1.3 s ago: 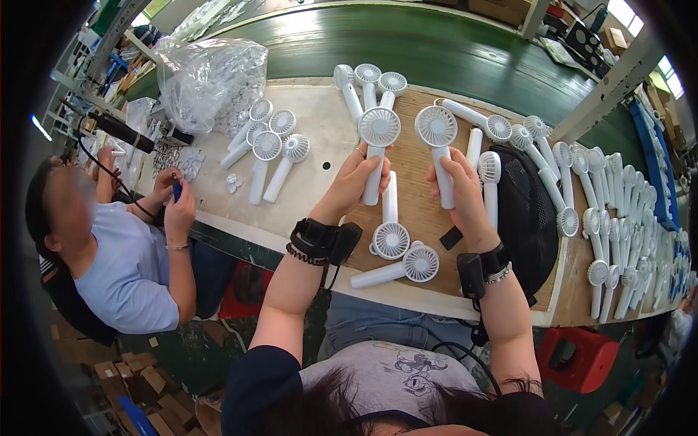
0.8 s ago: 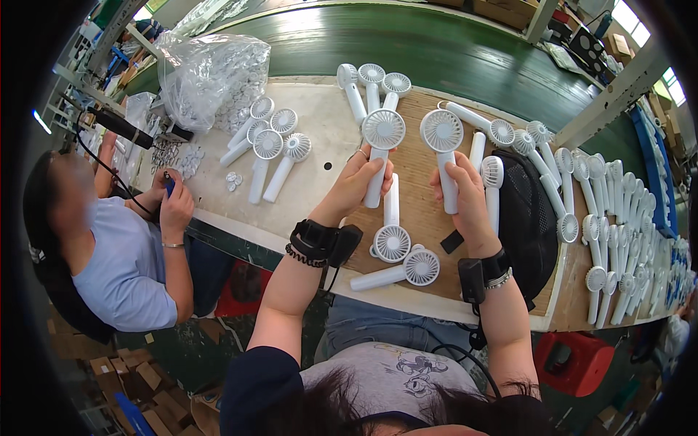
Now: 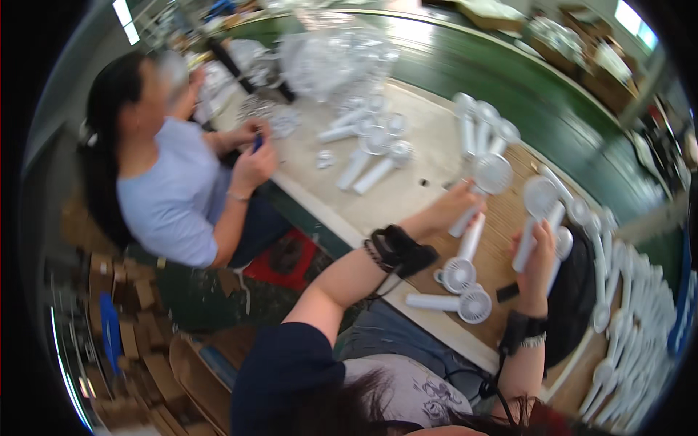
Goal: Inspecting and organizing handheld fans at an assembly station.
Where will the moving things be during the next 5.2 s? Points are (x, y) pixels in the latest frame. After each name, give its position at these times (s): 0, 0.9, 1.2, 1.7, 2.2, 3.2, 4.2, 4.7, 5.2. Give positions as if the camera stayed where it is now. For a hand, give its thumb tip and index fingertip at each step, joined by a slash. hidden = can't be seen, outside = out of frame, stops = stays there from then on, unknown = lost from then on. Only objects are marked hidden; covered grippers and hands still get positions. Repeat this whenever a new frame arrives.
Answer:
white handheld fan: (482, 191) (484, 194) (483, 194) (473, 191) (476, 193) (467, 181) (438, 166) (452, 220) (456, 188)
white handheld fan: (533, 218) (533, 220) (531, 220) (523, 217) (525, 221) (534, 222) (537, 223) (503, 228) (503, 232)
left hand: (476, 198)/(482, 196) (484, 199)/(493, 197) (483, 200)/(492, 198) (472, 199)/(480, 196) (476, 197)/(486, 199) (468, 183)/(482, 190) (426, 161)/(444, 173) (438, 210)/(459, 231) (443, 188)/(467, 205)
right hand: (535, 223)/(527, 219) (537, 223)/(529, 215) (534, 223)/(527, 217) (527, 221)/(521, 221) (528, 225)/(521, 225) (541, 224)/(524, 218) (548, 226)/(527, 215) (512, 235)/(493, 225) (510, 239)/(494, 227)

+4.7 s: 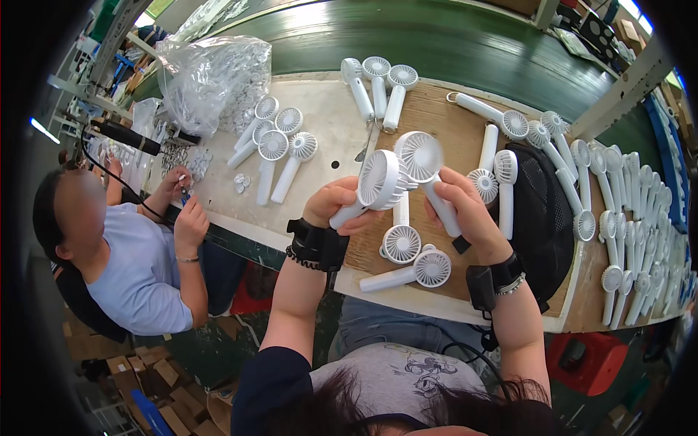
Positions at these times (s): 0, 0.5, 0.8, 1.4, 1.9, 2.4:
white handheld fan: (365, 194) (356, 160) (343, 168) (360, 188) (354, 183) (349, 181)
left hand: (344, 191)/(380, 202) (339, 167)/(376, 172) (322, 171)/(360, 179) (336, 195)/(376, 197) (336, 194)/(365, 199) (330, 191)/(363, 198)

